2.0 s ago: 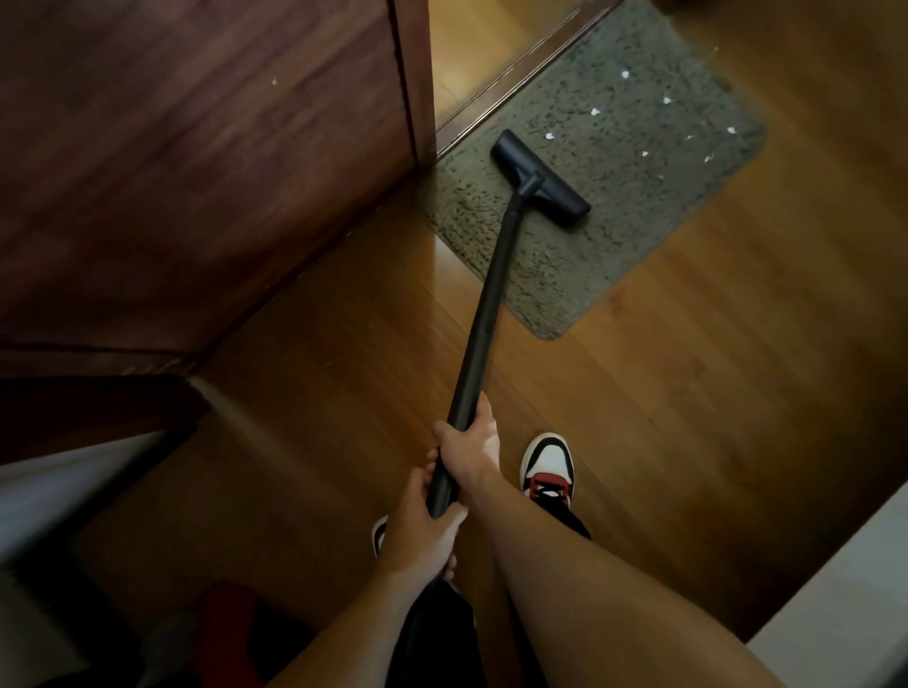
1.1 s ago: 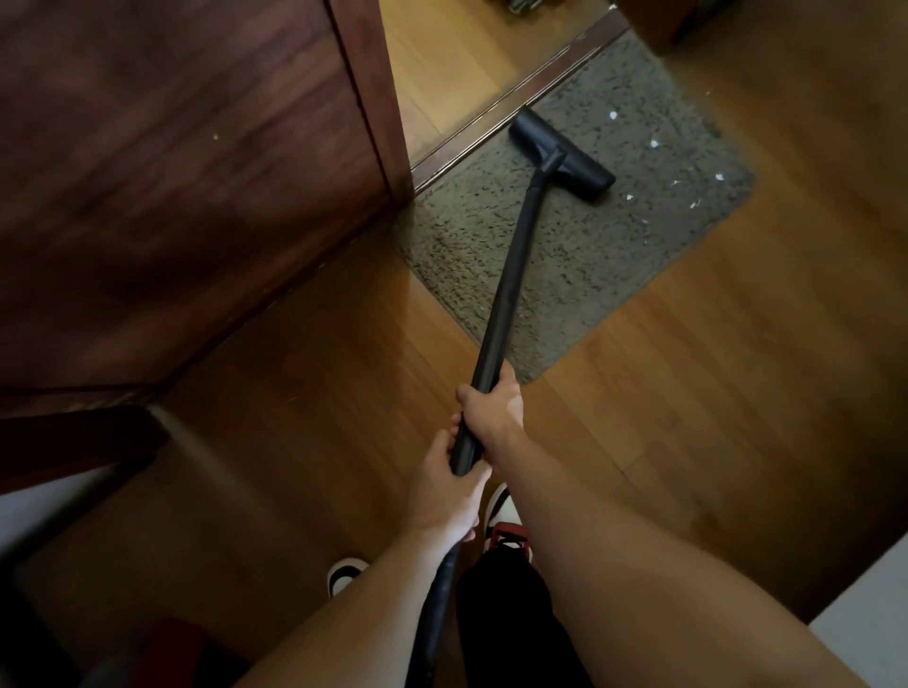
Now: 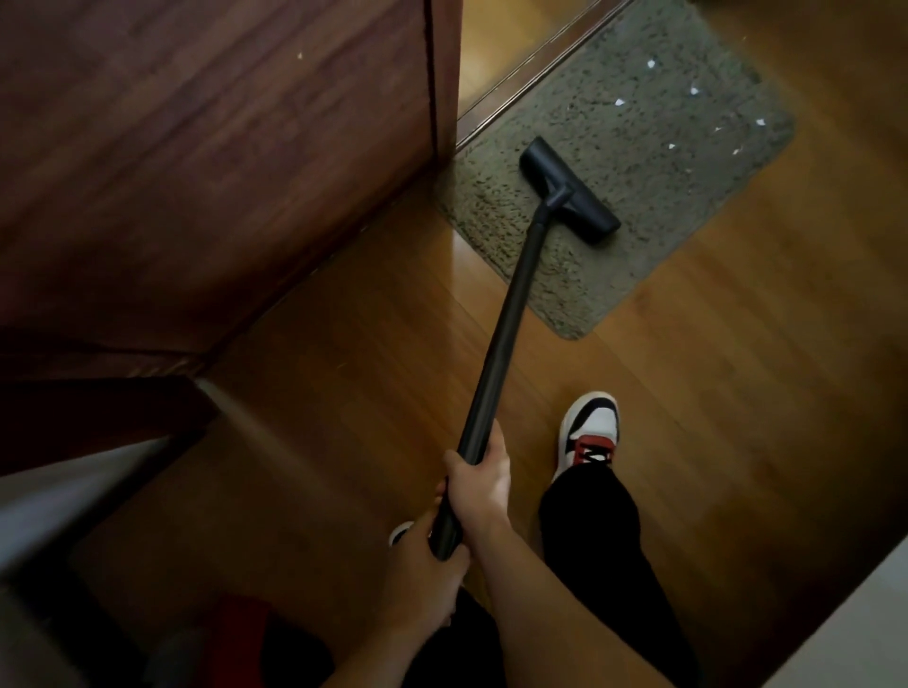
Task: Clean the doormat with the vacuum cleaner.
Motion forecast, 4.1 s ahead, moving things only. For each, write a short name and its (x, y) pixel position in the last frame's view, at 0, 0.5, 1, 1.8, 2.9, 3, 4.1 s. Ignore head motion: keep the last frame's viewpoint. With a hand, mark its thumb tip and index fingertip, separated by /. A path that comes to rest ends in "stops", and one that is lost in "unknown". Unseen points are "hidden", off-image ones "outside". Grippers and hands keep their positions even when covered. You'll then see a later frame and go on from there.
black vacuum wand with floor nozzle: (499, 357) (572, 232) (626, 176) (528, 298) (661, 229) (675, 226) (580, 324)
left hand: (470, 536)/(470, 515) (553, 387)/(550, 387) (605, 320)/(601, 324) (481, 464)/(475, 467) (616, 361)/(608, 369) (630, 356)/(620, 363) (515, 471)/(504, 478)
right hand: (450, 456)/(491, 411) (526, 320)/(556, 288) (576, 263)/(606, 242) (465, 381)/(514, 354) (596, 302)/(622, 286) (609, 298)/(635, 282) (509, 390)/(556, 368)

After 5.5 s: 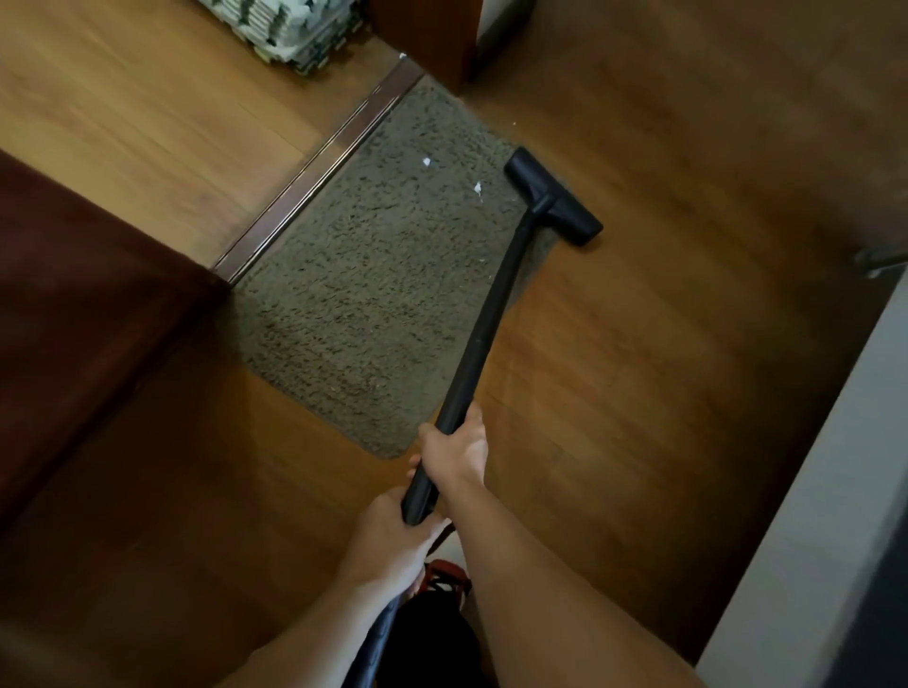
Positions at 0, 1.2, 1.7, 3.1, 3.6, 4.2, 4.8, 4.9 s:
black vacuum wand with floor nozzle: (477, 349) (312, 490) (303, 466) (357, 366) (249, 488) (260, 489) (361, 315) (365, 299)
left hand: (443, 513)/(429, 531) outside outside (331, 562)/(321, 580) outside outside (349, 490)/(338, 508) (354, 462)/(343, 480)
right hand: (429, 428)/(461, 399) (261, 587)/(306, 541) (263, 556)/(302, 513) (323, 456)/(357, 427) (212, 588)/(261, 534) (206, 619)/(276, 532) (328, 416)/(365, 365) (335, 394)/(367, 350)

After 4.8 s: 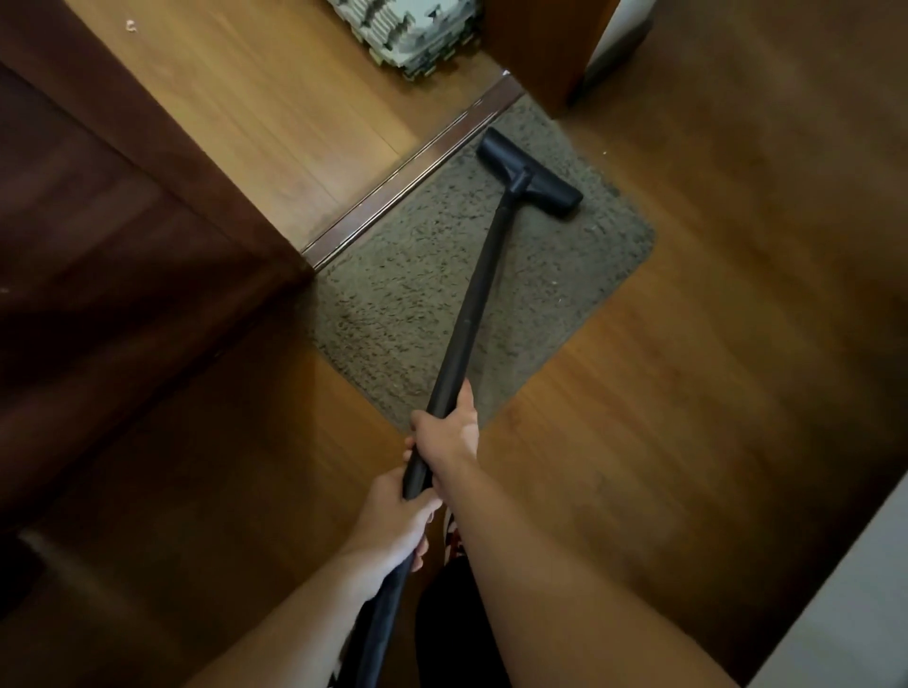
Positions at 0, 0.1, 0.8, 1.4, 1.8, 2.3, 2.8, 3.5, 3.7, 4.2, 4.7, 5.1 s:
black vacuum wand with floor nozzle: (465, 329) (472, 314) (463, 324) (401, 472) (435, 480) (542, 377) (561, 347) (450, 485) (417, 529) (454, 518) (552, 440) (522, 481)
left hand: (441, 496)/(433, 512) (450, 471)/(441, 486) (442, 488)/(433, 506) outside (351, 685)/outside (493, 543)/(485, 561) (519, 502)/(508, 517) (359, 687)/outside outside outside (524, 635)/(512, 669) outside
right hand: (417, 419)/(453, 375) (425, 398)/(457, 361) (419, 414)/(456, 376) (325, 571)/(389, 518) (359, 570)/(421, 521) (475, 456)/(521, 422) (494, 423)/(538, 393) (366, 570)/(430, 524) (330, 625)/(403, 571) (380, 613)/(445, 558) (489, 530)/(527, 480) (463, 572)/(508, 519)

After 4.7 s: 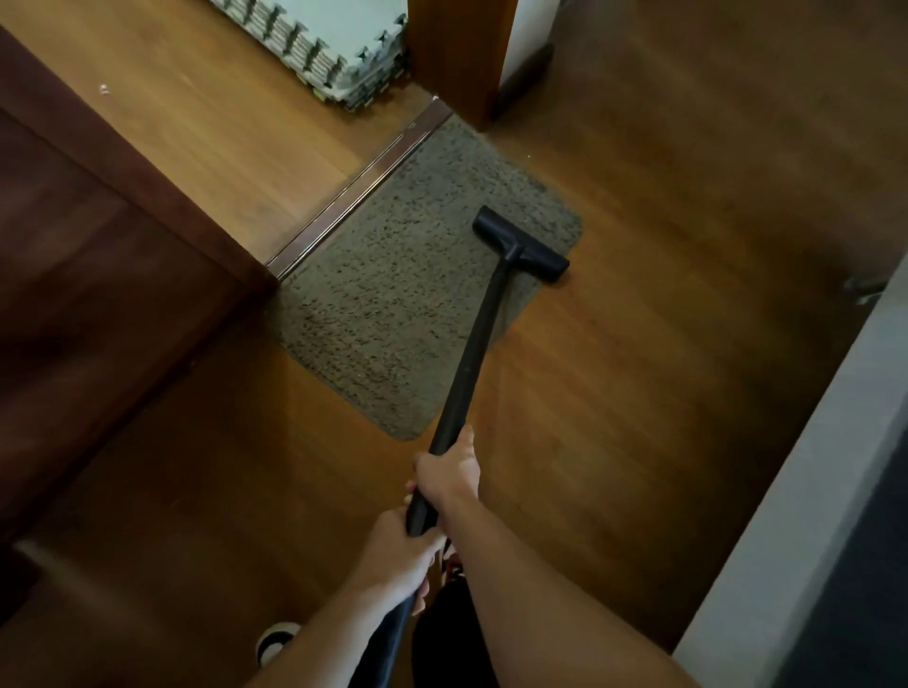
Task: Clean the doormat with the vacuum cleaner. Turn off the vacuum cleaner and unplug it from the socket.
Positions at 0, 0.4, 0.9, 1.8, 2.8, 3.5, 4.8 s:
black vacuum wand with floor nozzle: (467, 377) (445, 415) (333, 571) outside outside outside outside
left hand: (446, 532)/(434, 555) (421, 587)/(413, 609) outside outside outside outside outside
right hand: (422, 462)/(459, 423) (404, 502)/(446, 459) (295, 662)/(320, 622) outside outside outside outside

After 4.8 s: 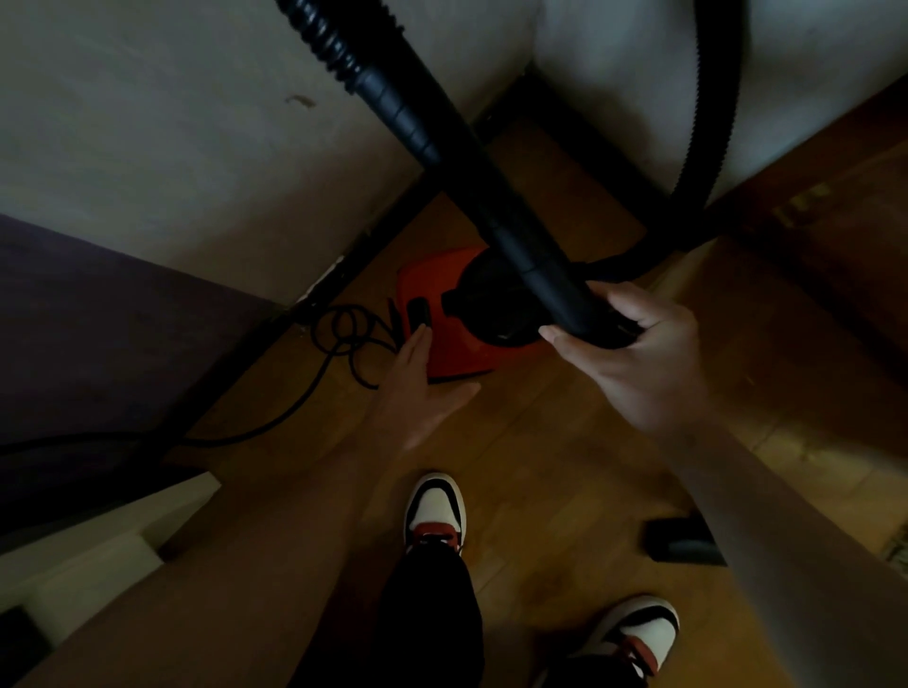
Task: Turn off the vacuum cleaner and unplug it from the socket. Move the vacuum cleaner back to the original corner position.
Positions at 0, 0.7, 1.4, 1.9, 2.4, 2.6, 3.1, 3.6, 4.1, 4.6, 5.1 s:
black vacuum wand with floor nozzle: (596, 321) (593, 380) (461, 273) (254, 226) (138, 214) (52, 218) outside outside (3, 200) (324, 209) (818, 180)
black power plug with cord: hidden hidden hidden hidden hidden hidden hidden hidden hidden outside (398, 295)
left hand: (483, 386)/(428, 327) (383, 549)/(334, 462) outside outside unknown
right hand: (544, 337)/(560, 305) (534, 382)/(545, 338) (336, 242)/(391, 179) (98, 201)/(138, 176) (63, 232)/(48, 197) outside outside outside outside (180, 205)/(188, 153) (648, 127)/(790, 139)

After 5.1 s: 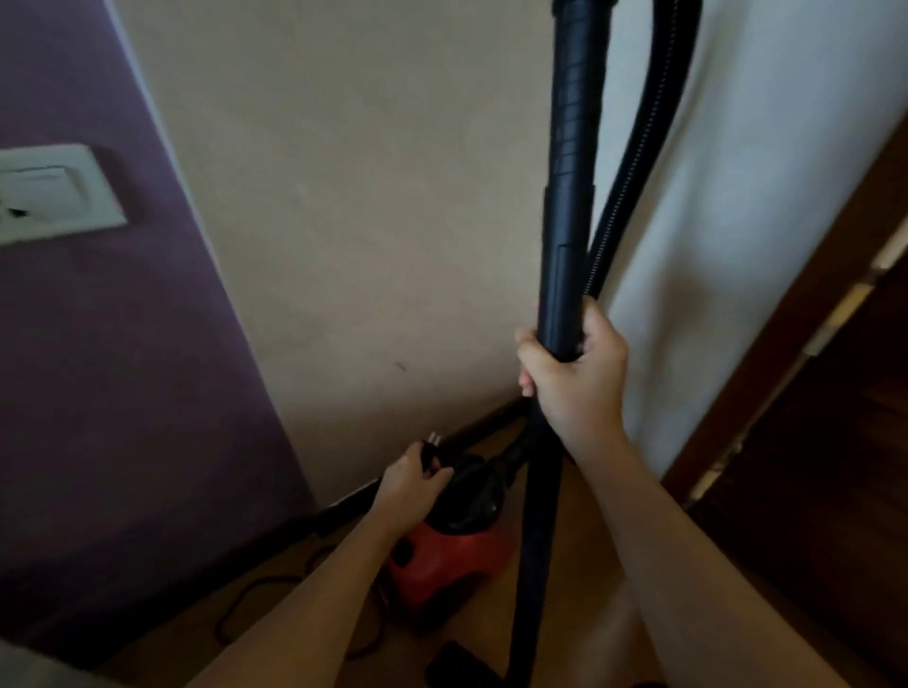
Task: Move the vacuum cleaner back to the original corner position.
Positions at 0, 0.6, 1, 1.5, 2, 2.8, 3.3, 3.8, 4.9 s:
black vacuum wand with floor nozzle: (559, 340) (586, 359) (603, 367) (615, 358) (707, 23) hidden hidden hidden hidden
red and black vacuum cleaner body: (447, 542) (447, 542) (447, 542) (445, 551) (446, 495) hidden hidden hidden hidden
black power plug with cord: (428, 452) (448, 464) (454, 463) (449, 476) (452, 329) hidden hidden hidden hidden
left hand: (448, 467)/(435, 471) (469, 477)/(453, 465) (477, 487)/(464, 486) (467, 501)/(454, 512) (478, 385)/(458, 387) unknown
right hand: (524, 331)/(541, 325) (545, 350)/(568, 320) (565, 354)/(587, 333) (572, 335)/(597, 316) (619, 17)/outside unknown

